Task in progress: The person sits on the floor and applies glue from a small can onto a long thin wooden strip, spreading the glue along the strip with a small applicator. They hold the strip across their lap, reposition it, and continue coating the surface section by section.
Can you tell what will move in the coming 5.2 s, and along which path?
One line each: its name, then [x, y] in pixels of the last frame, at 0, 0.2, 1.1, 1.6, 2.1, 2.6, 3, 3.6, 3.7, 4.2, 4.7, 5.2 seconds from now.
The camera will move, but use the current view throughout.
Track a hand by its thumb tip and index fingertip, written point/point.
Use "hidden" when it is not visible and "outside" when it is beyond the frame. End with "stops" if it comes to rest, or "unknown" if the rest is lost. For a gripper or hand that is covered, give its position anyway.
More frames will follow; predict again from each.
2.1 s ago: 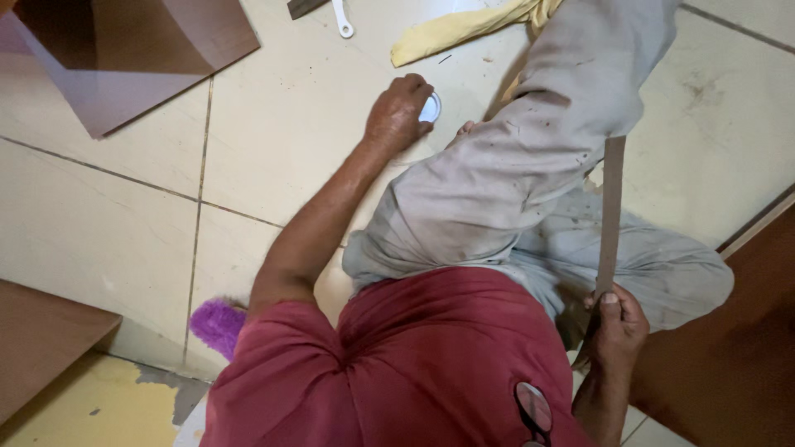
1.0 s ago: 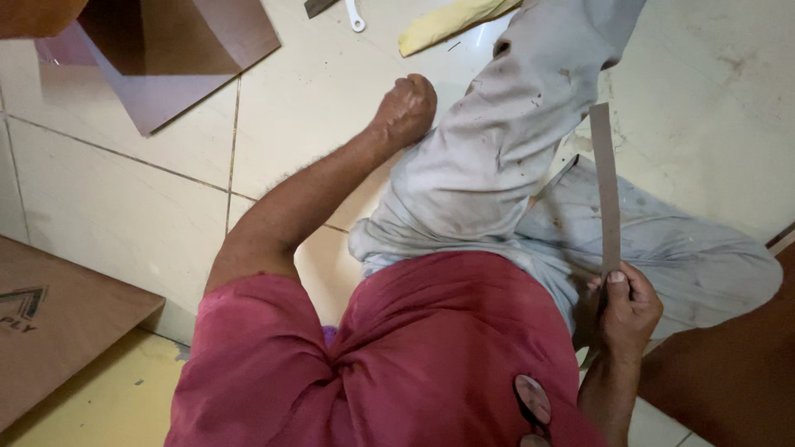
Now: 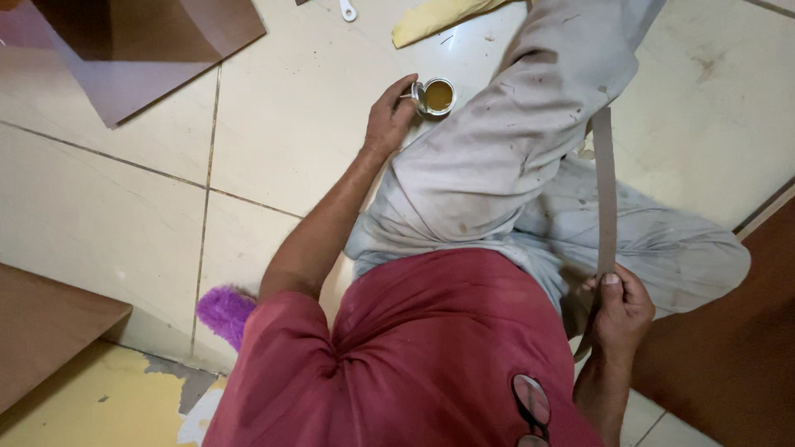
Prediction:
long thin wooden strip: [607, 233] [611, 235] [664, 254] [688, 221] [625, 212] [566, 207] [548, 182] [524, 160] [527, 159] [547, 150] [549, 151] [519, 153]
small round metal can lid: [419, 96] [416, 102] [422, 117] stops
short flat glue applicator: hidden hidden hidden [330, 26] [425, 89] [424, 93] [407, 87] [405, 99] [406, 103] [412, 106] [420, 98] hidden
right hand: [611, 276]/[609, 263] [614, 279]/[613, 267] [651, 313]/[646, 302] [654, 291]/[656, 275] [607, 271]/[614, 250] [562, 259]/[567, 235] [548, 223]/[558, 187] [528, 190]/[534, 167] [531, 192]/[535, 167] [550, 190]/[555, 162] [553, 191]/[555, 162] [532, 191]/[532, 160]

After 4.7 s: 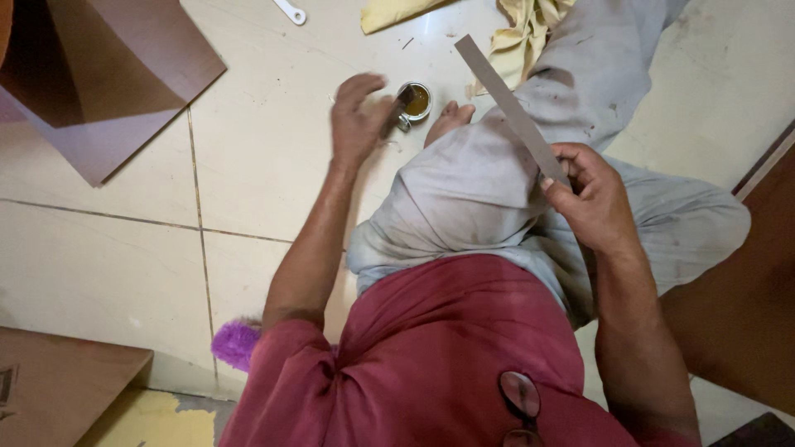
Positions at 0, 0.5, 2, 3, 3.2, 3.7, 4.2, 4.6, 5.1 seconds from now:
long thin wooden strip: [537, 143] [505, 148] [515, 151] [510, 155] [510, 154] [506, 156] [504, 156] [502, 158] [497, 158]
left hand: [397, 98]/[389, 78] [426, 67]/[424, 67] [396, 127]/[383, 98] [393, 120]/[394, 111] [400, 114]/[400, 107] [375, 117]/[371, 108] stops
right hand: [546, 184]/[545, 153] [524, 186]/[520, 154] [526, 190]/[527, 157] [517, 188]/[520, 157] [516, 188]/[519, 156] [512, 189]/[517, 150] [509, 188]/[517, 148] [506, 188]/[513, 149] [502, 187]/[509, 148]

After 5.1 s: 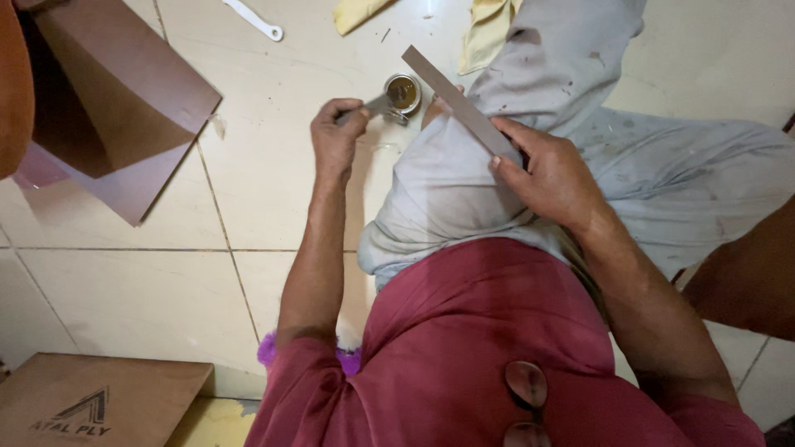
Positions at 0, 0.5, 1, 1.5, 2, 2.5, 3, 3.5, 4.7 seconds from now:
long thin wooden strip: [484, 132] [479, 130] [476, 126] [475, 124] [472, 126] [470, 125] [471, 122] [475, 123] [475, 130]
short flat glue applicator: [375, 107] [375, 87] [399, 98] [440, 127] [385, 85] [389, 86] [354, 62] [360, 75] [388, 84]
left hand: [368, 110]/[362, 102] [359, 103]/[355, 91] [390, 118]/[389, 106] [422, 152]/[421, 147] [371, 123]/[372, 111] [369, 117]/[371, 105] [348, 98]/[345, 83] [351, 107]/[351, 95] [378, 105]/[374, 90]

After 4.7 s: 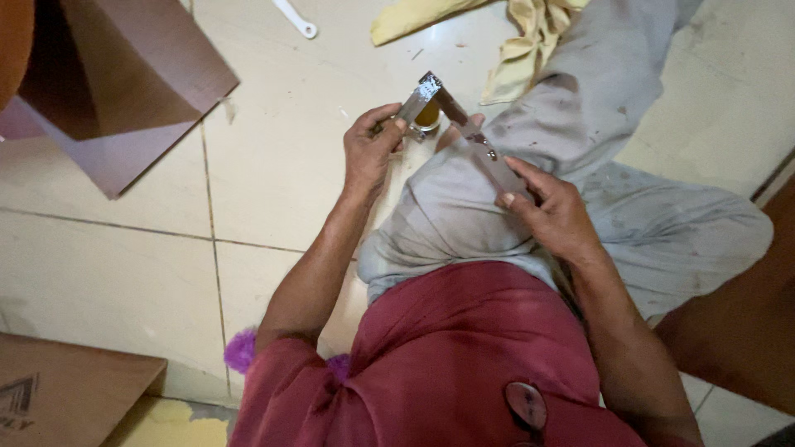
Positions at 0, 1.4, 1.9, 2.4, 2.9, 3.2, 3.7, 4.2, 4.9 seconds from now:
long thin wooden strip: [493, 161] hidden hidden hidden [658, 287] [666, 283] [657, 291] [660, 287] [660, 284]
short flat glue applicator: [415, 104] hidden hidden hidden [660, 262] [694, 290] [649, 314] [639, 261] [627, 263]
right hand: [506, 199]/[510, 161] [567, 209]/[593, 180] [618, 258]/[654, 241] [609, 263]/[652, 254] [608, 334]/[649, 306] [621, 336]/[662, 307] [620, 341]/[659, 310] [624, 347]/[658, 313] [623, 350]/[660, 315]

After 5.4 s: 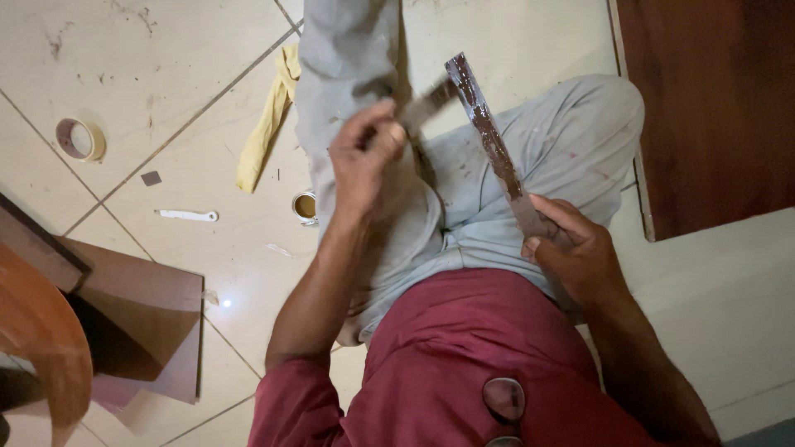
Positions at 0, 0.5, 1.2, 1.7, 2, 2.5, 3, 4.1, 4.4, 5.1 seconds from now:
long thin wooden strip: [507, 174] [496, 187] [493, 184] [496, 180] [497, 183] [496, 183] [496, 182] [494, 185] [490, 186] [500, 181]
short flat glue applicator: [424, 107] [434, 106] [425, 132] [450, 168] [445, 141] [433, 143] [418, 111] [405, 100] [411, 110] [444, 153]
left hand: [401, 134]/[394, 114] [411, 126]/[409, 109] [412, 154]/[408, 136] [435, 185]/[435, 167] [425, 160]/[425, 145] [418, 161]/[418, 144] [402, 139]/[397, 118] [391, 128]/[384, 106] [396, 137]/[392, 116] [428, 180]/[428, 159]

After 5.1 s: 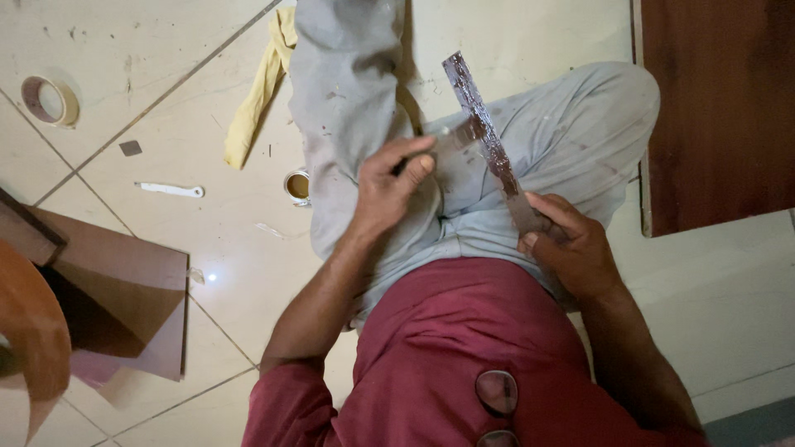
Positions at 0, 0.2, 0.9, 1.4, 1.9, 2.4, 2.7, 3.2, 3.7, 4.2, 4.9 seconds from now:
short flat glue applicator: [450, 139] [452, 152] [449, 144] [448, 143] [444, 136] [429, 108] [462, 151] [463, 161] [479, 193] [469, 180] [463, 165]
left hand: [432, 167]/[432, 145] [433, 169]/[437, 148] [428, 164]/[429, 144] [430, 165]/[431, 145] [426, 156]/[426, 135] [414, 134]/[410, 106] [441, 170]/[442, 146] [447, 184]/[446, 161] [455, 199]/[460, 178] [449, 196]/[452, 177] [440, 191]/[450, 175]
right hand: [531, 241]/[527, 194] [532, 242]/[528, 196] [533, 239]/[528, 193] [532, 238]/[528, 193] [533, 238]/[529, 192] [530, 240]/[526, 194] [528, 242]/[521, 197] [523, 234]/[521, 189] [521, 229]/[527, 176] [514, 224]/[520, 172] [518, 221]/[527, 170]

